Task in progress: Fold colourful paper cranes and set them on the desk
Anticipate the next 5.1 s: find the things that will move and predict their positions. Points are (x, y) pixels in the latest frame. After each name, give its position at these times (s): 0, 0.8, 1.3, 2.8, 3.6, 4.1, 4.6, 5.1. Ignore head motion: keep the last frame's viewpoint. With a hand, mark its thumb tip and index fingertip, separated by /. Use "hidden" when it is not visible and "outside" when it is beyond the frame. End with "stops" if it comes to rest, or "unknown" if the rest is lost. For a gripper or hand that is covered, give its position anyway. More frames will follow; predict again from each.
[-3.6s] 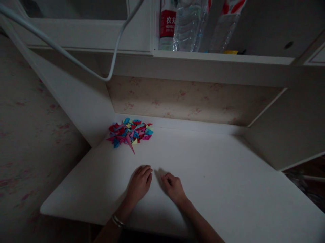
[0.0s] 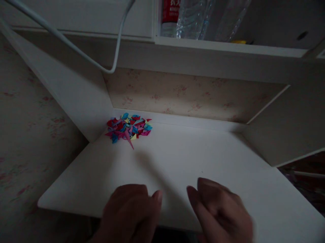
light pink folded paper: (128, 138) (128, 138) (128, 138) (128, 138) (128, 138) (128, 138) (128, 138) (151, 157)

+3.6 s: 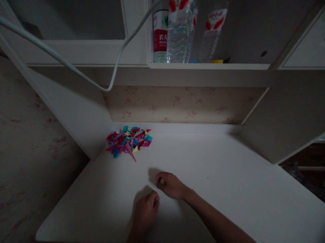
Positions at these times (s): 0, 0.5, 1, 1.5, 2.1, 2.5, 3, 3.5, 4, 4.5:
light pink folded paper: (129, 150) (129, 150) (130, 151) (155, 168) (162, 176) stops
left hand: (155, 198)/(157, 204) (155, 196)/(158, 197) (154, 196)/(157, 197) (150, 174)/(149, 175) (158, 175)/(152, 168) (158, 175)/(151, 168) (158, 177)/(157, 175) (158, 177)/(158, 179) stops
right hand: (159, 185)/(156, 183) (125, 157)/(126, 156) (131, 166)/(131, 165) (170, 182)/(163, 171) (180, 193)/(172, 183) (182, 190)/(176, 177) (181, 188)/(176, 178) (180, 186)/(177, 176) stops

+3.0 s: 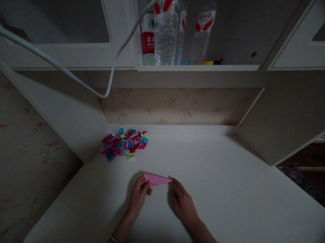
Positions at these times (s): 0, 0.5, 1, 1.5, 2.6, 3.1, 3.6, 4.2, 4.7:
light pink folded paper: (156, 180) (156, 181) (156, 182) (156, 182) (178, 141) (184, 139) (184, 136) stops
left hand: (150, 180)/(150, 178) (151, 181)/(151, 183) (150, 182)/(151, 183) (151, 181)/(151, 183) (177, 144)/(178, 139) (182, 141)/(181, 139) (185, 138)/(181, 136) (184, 138)/(181, 134) (174, 176)/(175, 182)
right hand: (174, 192)/(169, 182) (173, 190)/(170, 179) (173, 190)/(170, 181) (173, 190)/(170, 181) (192, 187)/(187, 177) stops

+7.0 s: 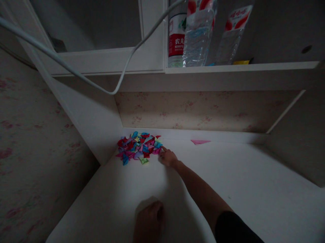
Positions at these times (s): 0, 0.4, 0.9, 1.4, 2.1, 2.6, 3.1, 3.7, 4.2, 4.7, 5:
magenta paper crane: (156, 152) (156, 152) (153, 155) (153, 161) (156, 164) (184, 171) (178, 181) stops
left hand: (160, 212)/(164, 211) (160, 211)/(164, 213) (161, 210)/(163, 213) (162, 212)/(163, 214) (161, 211)/(163, 213) (168, 192)/(168, 194) (176, 183)/(176, 181) (176, 186)/(174, 187) stops
right hand: (162, 159)/(160, 157) (161, 159)/(159, 158) (159, 162)/(156, 159) (158, 171)/(152, 165) (156, 175)/(157, 169) (186, 182)/(185, 178) (182, 188)/(180, 182) (184, 185)/(183, 187) (185, 184)/(181, 184) stops

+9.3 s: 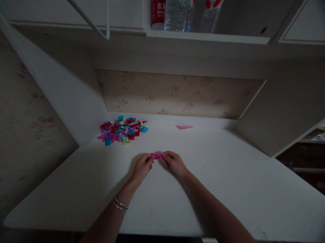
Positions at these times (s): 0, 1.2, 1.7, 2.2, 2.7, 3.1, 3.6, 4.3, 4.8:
magenta paper crane: (157, 156) (180, 129) stops
yellow-green paper crane: (125, 140) (125, 140) (125, 140) (125, 140) (125, 140) (125, 140) (124, 140) (160, 161) (164, 160)
left hand: (155, 156)/(155, 159) (157, 157)/(158, 159) (157, 156)/(158, 158) (155, 158)/(157, 158) (154, 158)/(154, 159) (134, 146)/(132, 143) (128, 144)/(130, 145) (158, 161)/(157, 165) (159, 159)/(159, 160)
right hand: (163, 153)/(162, 157) (183, 130)/(183, 130) (184, 131)/(186, 130) (172, 153)/(171, 154) (158, 167)/(155, 170) (158, 166)/(155, 169) (158, 166)/(155, 169) (166, 156)/(162, 157) (167, 157)/(164, 161)

